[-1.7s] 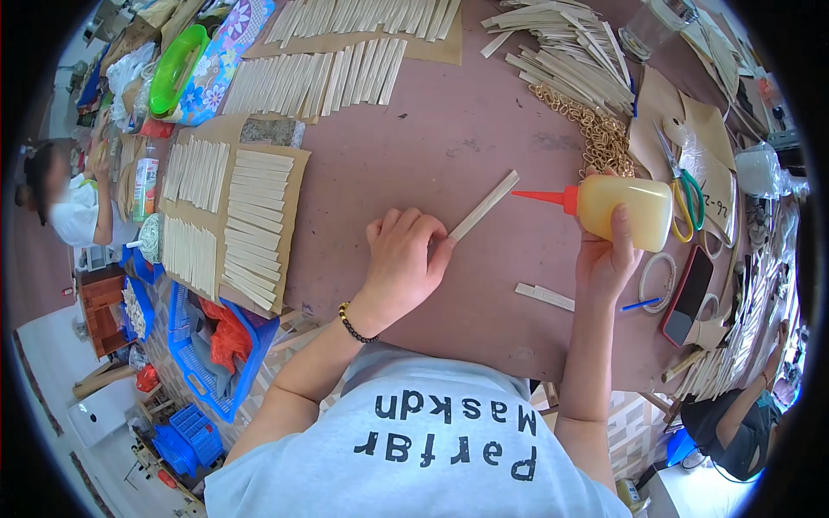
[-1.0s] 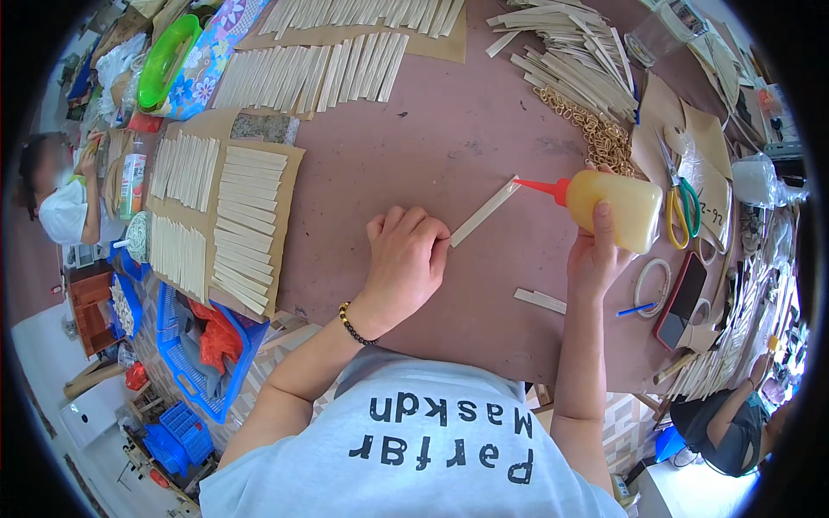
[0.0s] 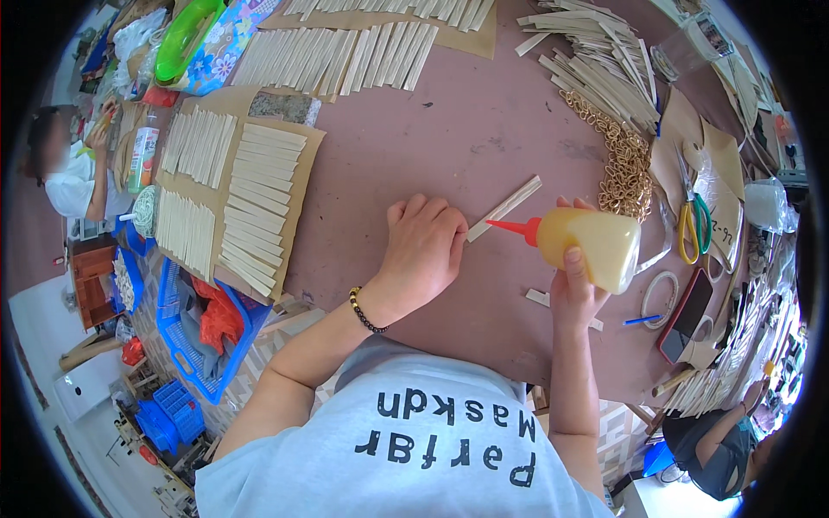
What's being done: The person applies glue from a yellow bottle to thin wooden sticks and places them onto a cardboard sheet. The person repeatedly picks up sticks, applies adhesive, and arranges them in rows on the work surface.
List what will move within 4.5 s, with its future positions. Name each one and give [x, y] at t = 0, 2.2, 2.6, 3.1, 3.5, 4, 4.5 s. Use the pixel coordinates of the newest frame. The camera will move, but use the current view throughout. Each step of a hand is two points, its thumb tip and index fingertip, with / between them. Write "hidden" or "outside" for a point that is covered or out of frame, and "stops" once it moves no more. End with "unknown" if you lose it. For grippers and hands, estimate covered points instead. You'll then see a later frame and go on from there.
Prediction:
yellow glue bottle with red nozzle: [586, 245] [652, 234] [650, 235] [652, 237] [653, 236] [659, 239] [664, 242]
thin wooden stick: [504, 208] [444, 65] [436, 62] stops
thin wooden stick: [540, 298] [540, 298] [540, 298] [540, 298] [540, 298] [540, 298] [522, 217]
left hand: [456, 235]/[460, 235] [419, 95]/[420, 92] [413, 96]/[411, 93] [410, 98]/[407, 95] [410, 95]/[407, 96] [480, 213]/[481, 205] [489, 250]/[494, 252]
right hand: [572, 247]/[600, 208] [670, 239]/[654, 204] [668, 241]/[652, 207] [670, 242]/[656, 209] [672, 242]/[655, 209] [679, 249]/[665, 214] [685, 252]/[669, 214]

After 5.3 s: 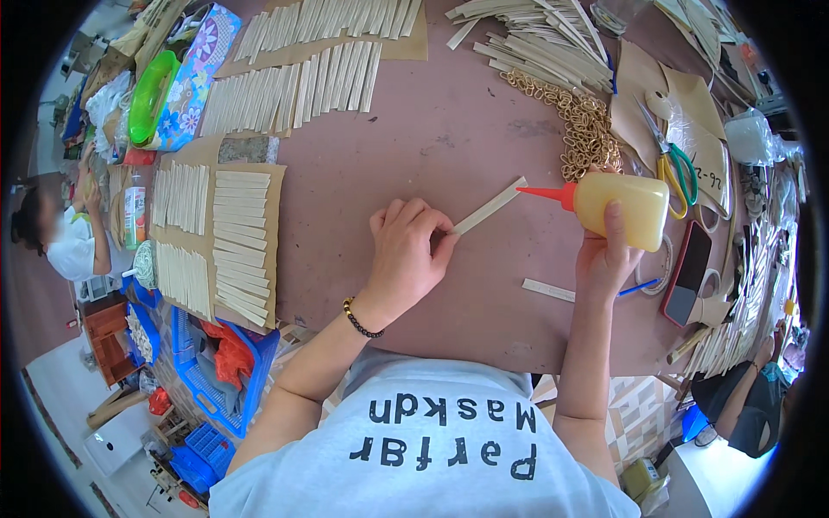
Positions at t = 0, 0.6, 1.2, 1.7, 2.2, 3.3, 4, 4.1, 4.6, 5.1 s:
yellow glue bottle with red nozzle: [618, 208] [616, 213] [593, 228] [559, 250] [551, 255] [635, 220] [633, 222] [633, 221] [643, 225] [651, 224]
thin wooden stick: [491, 206] [491, 206] [489, 209] [487, 209] [487, 209] [462, 175] [385, 77] stops
left hand: [448, 237]/[445, 234] [449, 236]/[444, 235] [443, 234]/[443, 235] [438, 231]/[443, 230] [439, 231]/[444, 231] [421, 208]/[423, 207] [370, 116]/[369, 117] [369, 116]/[370, 117] [384, 125]/[375, 118] [508, 282]/[513, 274]
right hand: [616, 202]/[625, 177] [605, 206]/[624, 179] [582, 226]/[605, 192] [539, 256]/[580, 209] [530, 264]/[574, 212] [640, 221]/[633, 187] [640, 224]/[635, 191] [639, 224]/[635, 191] [653, 228]/[641, 193] [670, 229]/[655, 191]

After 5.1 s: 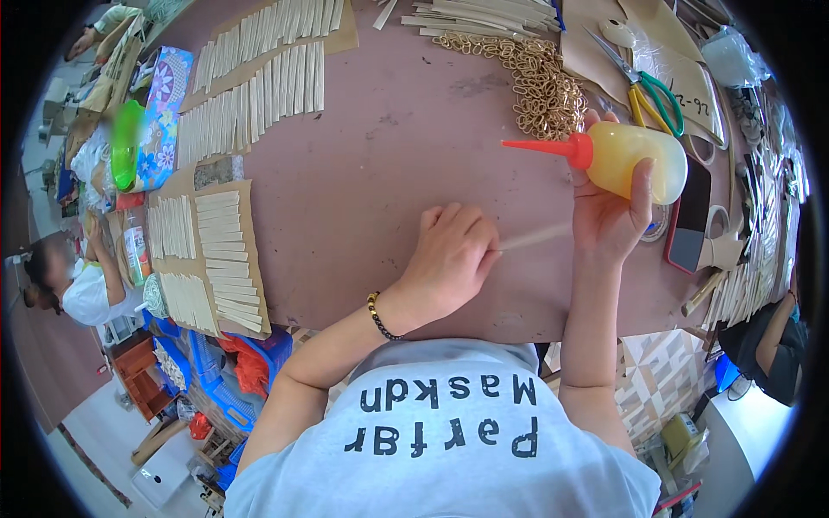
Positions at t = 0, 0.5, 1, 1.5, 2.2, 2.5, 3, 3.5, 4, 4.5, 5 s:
yellow glue bottle with red nozzle: [631, 162] [616, 160] [569, 138] [565, 141] [528, 177] [519, 194] [534, 183] [559, 159] [571, 151] [597, 149] [600, 150]
thin wooden stick: [534, 238] [432, 170] [432, 175] [433, 173] [433, 174] [431, 175] [431, 176] [431, 176] [432, 177] [348, 65] [337, 70]
left hand: [485, 250]/[486, 242] [413, 227]/[412, 222] [407, 220]/[402, 214] [406, 217]/[404, 216] [402, 215]/[403, 215] [402, 214]/[404, 213] [402, 215]/[404, 212] [402, 215]/[404, 212] [401, 215]/[402, 213] [333, 109]/[330, 112] [335, 108]/[334, 108]
right hand: [652, 163]/[630, 125] [625, 155]/[616, 123] [562, 130]/[573, 103] [554, 134]/[569, 103] [517, 178]/[534, 135] [504, 200]/[529, 149] [514, 193]/[541, 139] [539, 160]/[563, 114] [561, 147]/[578, 109] [603, 145]/[595, 115] [603, 144]/[594, 114]

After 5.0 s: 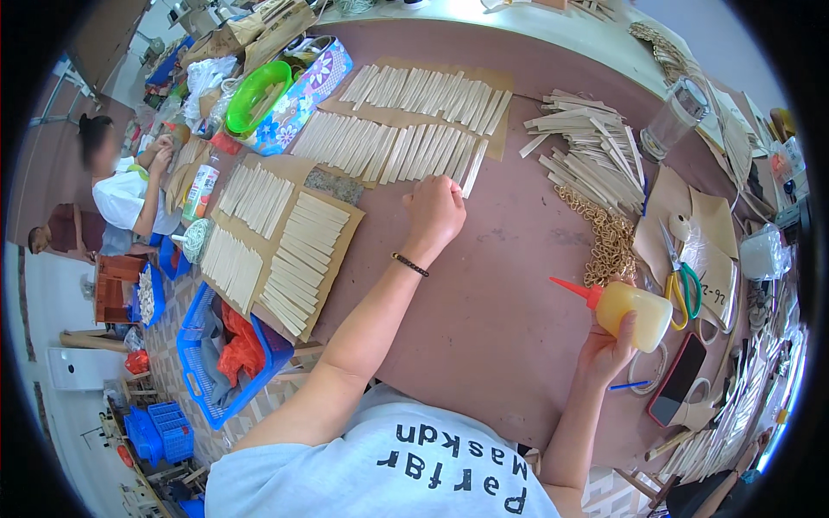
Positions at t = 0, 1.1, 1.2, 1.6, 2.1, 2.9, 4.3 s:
yellow glue bottle with red nozzle: [631, 315] [636, 315] [637, 314] [648, 318] [650, 321] [661, 323] [638, 364]
bunch of wooden sticks: hidden hidden hidden [605, 192] [598, 185] [562, 265] [526, 284]
left hand: [454, 196]/[453, 195] [451, 195]/[450, 193] [470, 194]/[469, 194] [580, 189]/[591, 172] [577, 187]/[586, 169] [529, 280]/[541, 246] [492, 369]/[492, 361]
right hand: [635, 311]/[636, 287] [648, 315]/[642, 288] [650, 315]/[642, 289] [662, 321]/[653, 294] [666, 324]/[655, 295] [677, 328]/[670, 298] [647, 365]/[649, 338]

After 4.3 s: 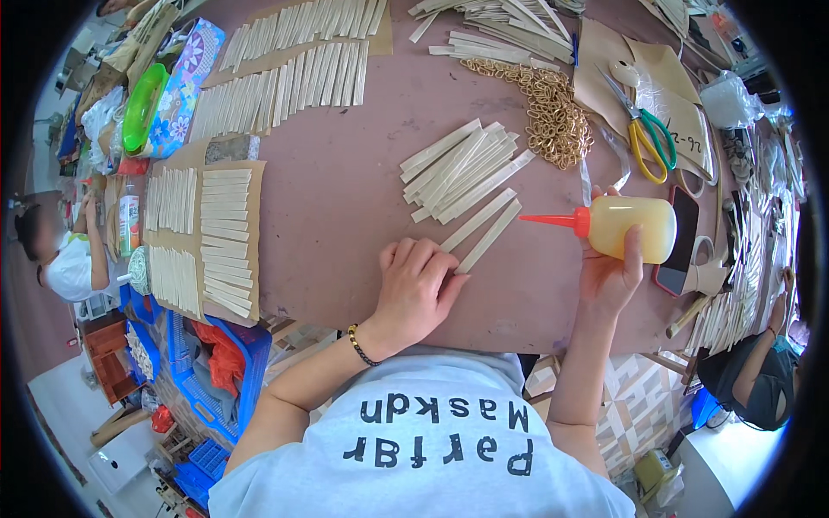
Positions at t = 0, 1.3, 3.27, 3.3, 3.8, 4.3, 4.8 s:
yellow glue bottle with red nozzle: [628, 229] [609, 249] [583, 275] [587, 272] [601, 251] [620, 236] [618, 233]
thin wooden stick: [490, 237] [482, 243] [477, 247] [478, 246] [481, 255] [391, 69] [380, 68]
left hand: [459, 279]/[454, 269] [445, 286]/[445, 277] [437, 282]/[441, 279] [437, 282]/[441, 279] [436, 284]/[438, 282] [365, 124]/[366, 125] [373, 108]/[371, 106]
right hand: [639, 227]/[631, 197] [599, 254]/[631, 213] [558, 293]/[603, 239] [564, 287]/[607, 236] [599, 258]/[616, 215] [636, 239]/[617, 207] [634, 236]/[616, 207]

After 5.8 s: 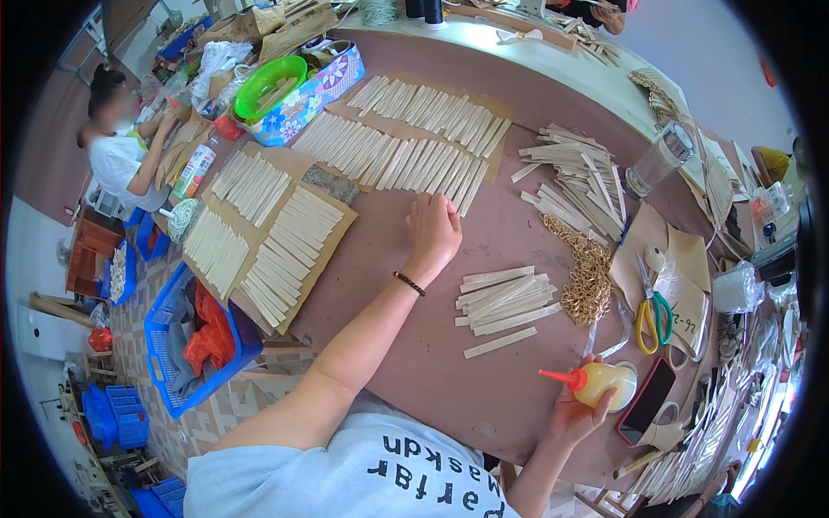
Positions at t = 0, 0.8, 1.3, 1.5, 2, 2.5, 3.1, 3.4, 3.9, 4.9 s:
yellow glue bottle with red nozzle: [601, 386] [594, 377] [587, 380] [590, 380] [607, 386] [617, 394] [612, 403] [598, 400] [597, 396] [567, 411]
thin wooden stick: [500, 342] [503, 339] [501, 348] [501, 349] [502, 360] [522, 362] [518, 362] [513, 364] stops
left hand: [453, 216]/[449, 211] [462, 361]/[460, 353] [462, 365]/[459, 355] [462, 367]/[458, 361] [462, 364]/[470, 356] [485, 362]/[496, 355] [474, 386]/[488, 381] [467, 384]/[475, 377] [468, 380]/[473, 377] [465, 377]/[470, 378]
right hand: [614, 391]/[609, 365] [606, 391]/[599, 363] [596, 387]/[585, 365] [600, 389]/[589, 364] [615, 399]/[609, 367] [634, 409]/[632, 372] [621, 407]/[628, 380] [597, 399]/[618, 377] [592, 393]/[618, 374] [557, 414]/[593, 386]

